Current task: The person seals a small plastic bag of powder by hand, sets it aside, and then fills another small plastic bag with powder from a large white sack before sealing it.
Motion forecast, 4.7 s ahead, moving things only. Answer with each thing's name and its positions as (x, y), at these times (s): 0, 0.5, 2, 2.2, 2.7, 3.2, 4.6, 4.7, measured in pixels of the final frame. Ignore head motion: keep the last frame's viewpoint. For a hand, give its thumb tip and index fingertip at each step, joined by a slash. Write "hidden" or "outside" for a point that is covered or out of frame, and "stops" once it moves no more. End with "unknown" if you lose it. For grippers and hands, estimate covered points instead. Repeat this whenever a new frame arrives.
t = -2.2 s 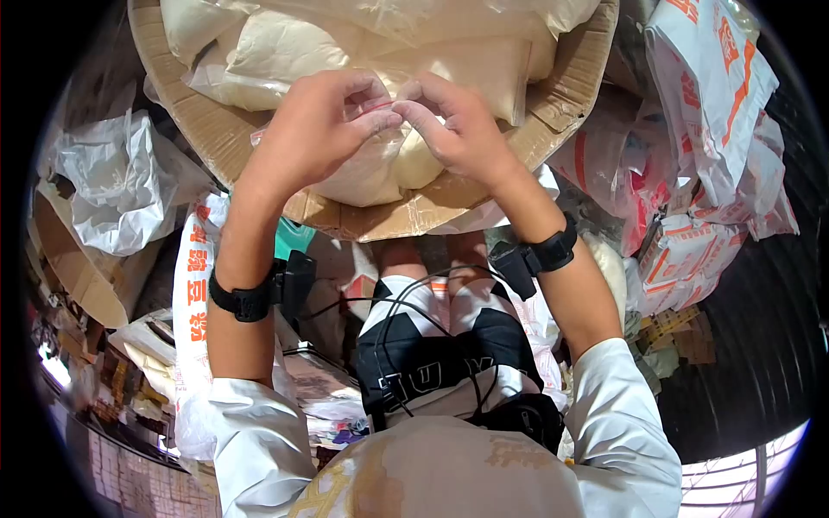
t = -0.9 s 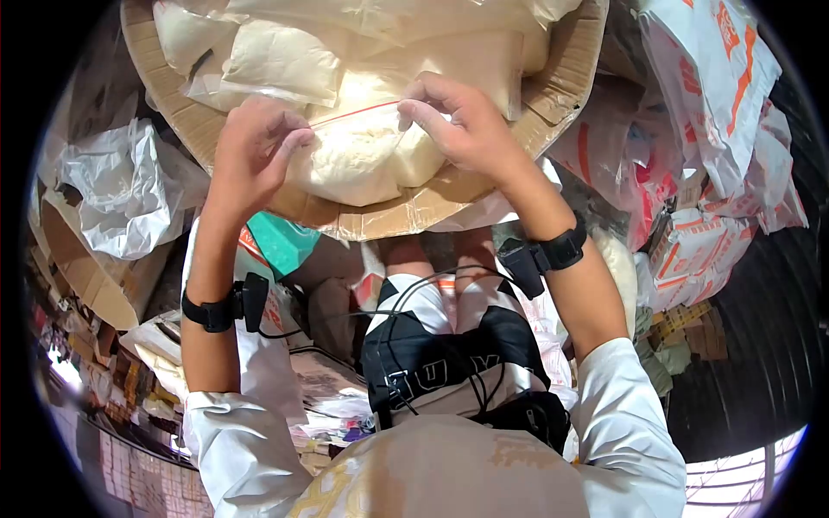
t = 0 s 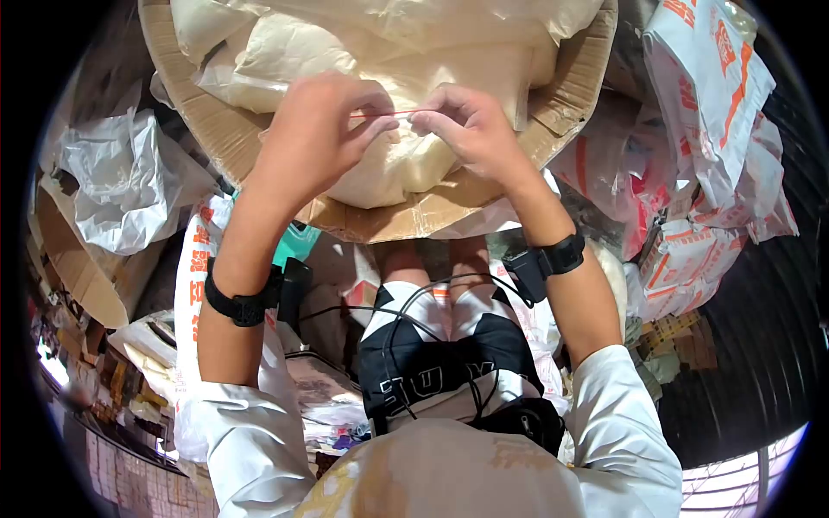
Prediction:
zip bag filled with cream powder: (373, 162) (377, 165) (327, 202) (309, 225) (321, 240) (334, 399) hidden hidden
left hand: (390, 121)/(381, 107) (390, 120)/(384, 119) (277, 136)/(271, 131) (298, 255)/(301, 247) (361, 294)/(370, 271) (332, 316)/(346, 284) unknown
right hand: (417, 119)/(415, 121) (421, 120)/(424, 112) (349, 138)/(378, 123) (363, 156)/(376, 149) (321, 187)/(366, 155) (325, 344)/(378, 319) (595, 235)/(561, 223) (544, 271)/(515, 260)

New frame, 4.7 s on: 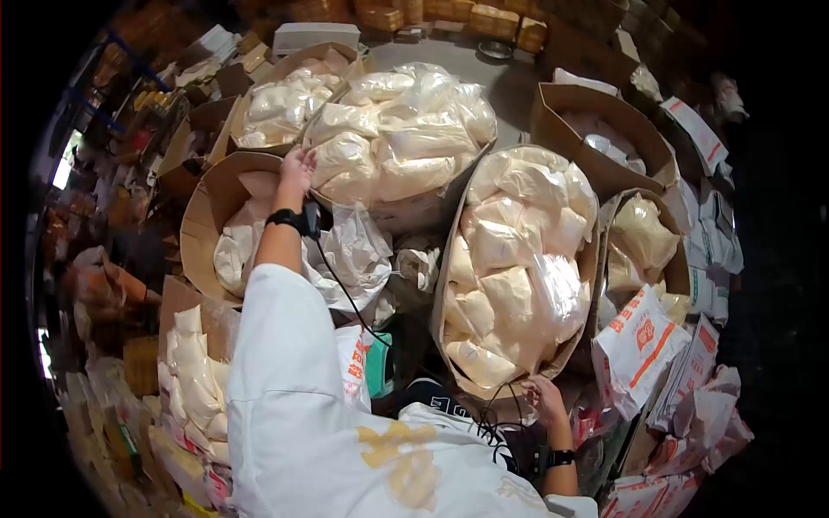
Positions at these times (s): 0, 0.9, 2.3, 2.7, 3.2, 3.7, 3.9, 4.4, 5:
small plastic pouch of cream powder: (482, 363) (482, 363) (478, 338) (462, 330) (482, 314) stops
clear zip bag with red seal line: hidden hidden hidden (534, 296) (535, 313) (514, 342) (505, 360) (508, 397) (505, 401)
left hand: (301, 150)/(307, 149) (462, 312)/(474, 316) (472, 322)/(483, 326) (452, 322)/(465, 323) (483, 340)/(480, 331) (500, 355)/(498, 345) (490, 373)/(487, 367) (491, 418)/(491, 409) (481, 419)/(484, 408)
right hand: (537, 379)/(532, 379) (514, 333)/(514, 333) (507, 363)/(505, 364) (541, 296)/(557, 294) (550, 320)/(548, 322) (499, 357)/(501, 356) (487, 376)/(487, 374) (491, 407)/(486, 408) (485, 406)/(482, 406)

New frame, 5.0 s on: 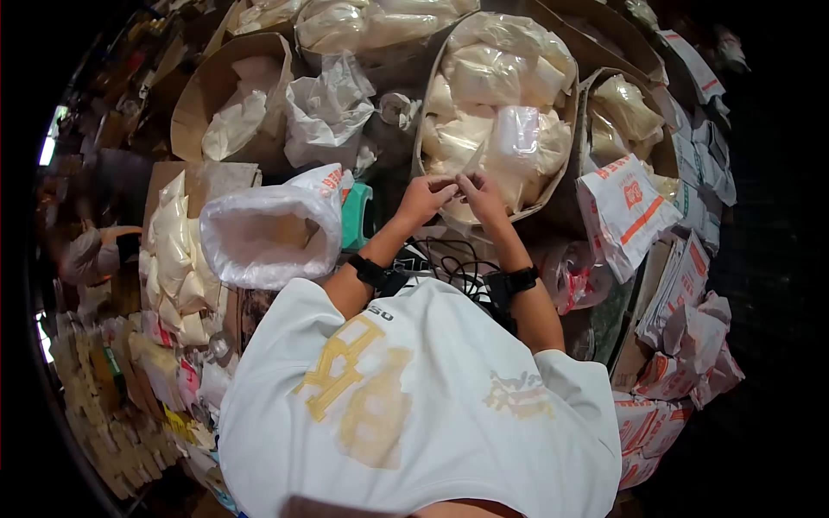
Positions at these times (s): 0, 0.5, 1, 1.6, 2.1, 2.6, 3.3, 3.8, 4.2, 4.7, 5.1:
clear zip bag with red seal line: (481, 171) (479, 169) (481, 165) (484, 162) (489, 158) (511, 154) (525, 158) (531, 171) (527, 179) (523, 176) (523, 173)
left hand: (454, 189)/(459, 182) (457, 186)/(462, 181) (460, 186)/(462, 180) (462, 180)/(464, 176) (470, 179)/(469, 178) (476, 176)/(480, 171) (491, 167)/(493, 167) (497, 176)/(497, 177) (490, 183)/(488, 183) (495, 185)/(490, 183) (497, 178)/(492, 175)
right hand: (458, 174)/(456, 182) (458, 175)/(459, 181) (461, 174)/(462, 178) (465, 174)/(463, 179) (471, 171)/(470, 177) (482, 163)/(482, 169) (501, 160)/(499, 166) (506, 173)/(506, 181) (500, 185)/(502, 190) (501, 186)/(504, 194) (506, 181)/(507, 189)

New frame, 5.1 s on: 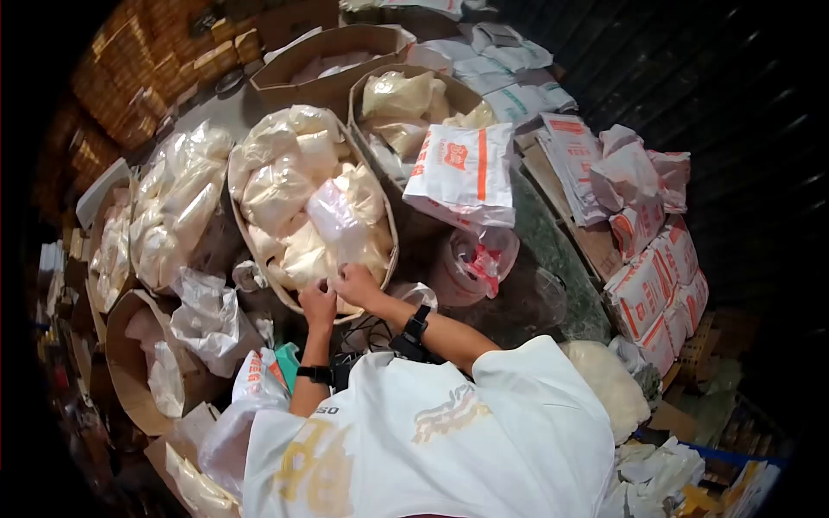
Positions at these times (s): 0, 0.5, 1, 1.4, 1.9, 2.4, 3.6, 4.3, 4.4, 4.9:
clear zip bag with red seal line: (342, 256) (345, 250) (336, 253) (336, 258) (323, 278) (326, 282) (299, 289) (249, 307) (256, 305) (254, 313)
left hand: (329, 280)/(326, 280) (330, 275)/(330, 273) (328, 276)/(325, 278) (315, 284)/(308, 288) (319, 299)/(310, 306) (303, 302)/(296, 305) (278, 308)/(279, 319) (242, 341)/(247, 344) (245, 338)/(250, 340) (239, 343)/(246, 339)
right hand: (334, 278)/(343, 280) (333, 273)/(340, 282) (335, 272)/(344, 276) (333, 281)/(346, 284) (341, 294)/(348, 294) (347, 283)/(356, 278) (304, 275)/(301, 279) (300, 290)/(326, 262) (298, 287)/(326, 259) (312, 261)/(310, 255)

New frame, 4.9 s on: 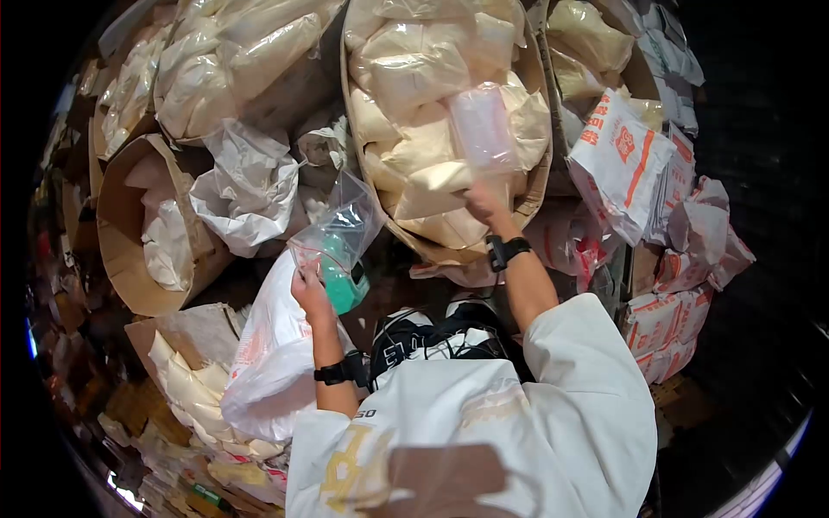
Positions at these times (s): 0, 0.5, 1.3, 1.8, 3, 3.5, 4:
small plastic pouch of cream powder: (435, 189) (487, 193) (480, 213) (483, 239) (463, 264) stops
clear zip bag with red seal line: (338, 225) (381, 227) (432, 210) (431, 211) (460, 206) (459, 205) (454, 212)
left hand: (307, 264)/(317, 260) (351, 235)/(350, 244) (414, 210)/(404, 211) (421, 227)/(424, 225) (447, 225)/(457, 220) (449, 242)/(456, 233) (448, 233)/(460, 235)
right hand: (451, 190)/(446, 175) (511, 188)/(485, 180) (495, 187)/(470, 190) (493, 224)/(466, 214) (469, 217)/(476, 210) (451, 230)/(452, 228) (457, 234)/(460, 227)

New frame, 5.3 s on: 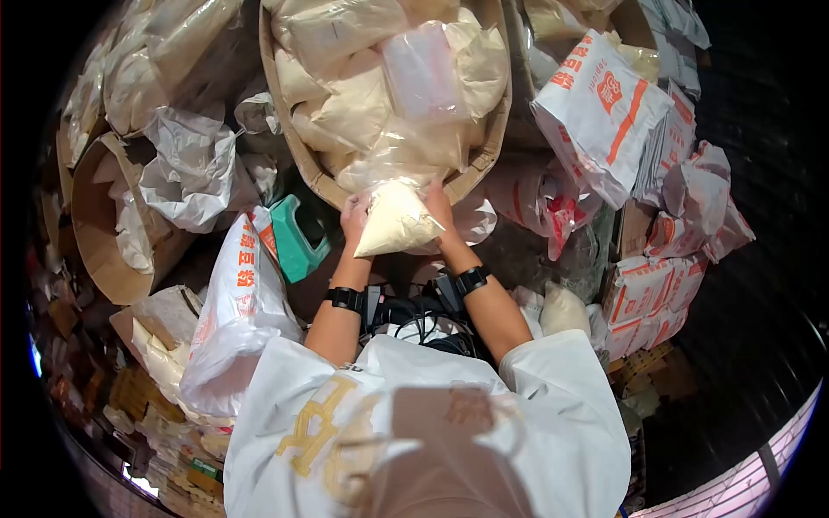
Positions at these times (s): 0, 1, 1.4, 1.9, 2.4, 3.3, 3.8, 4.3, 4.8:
small plastic pouch of cream powder: (396, 219) (385, 211) (383, 212) (380, 203) (379, 208) (375, 184) (367, 183) (356, 188) (349, 185)
clear zip bag with red seal line: (398, 164) (396, 169) (390, 174) (384, 172) (375, 190) (375, 184) (367, 185) (356, 190) (349, 188)
left hand: (363, 194)/(367, 193) (376, 204)/(395, 198) (365, 202)/(382, 196) (355, 199)/(356, 198) (358, 197)/(363, 200) (351, 195)/(347, 197) (348, 202)/(346, 198) (336, 204)/(332, 200) (319, 209)/(321, 203)
right hand: (415, 194)/(422, 187) (398, 203)/(406, 198) (392, 202)/(407, 187) (406, 194)/(403, 191) (389, 200)/(382, 193) (406, 191)/(403, 176) (379, 187)/(384, 180) stops

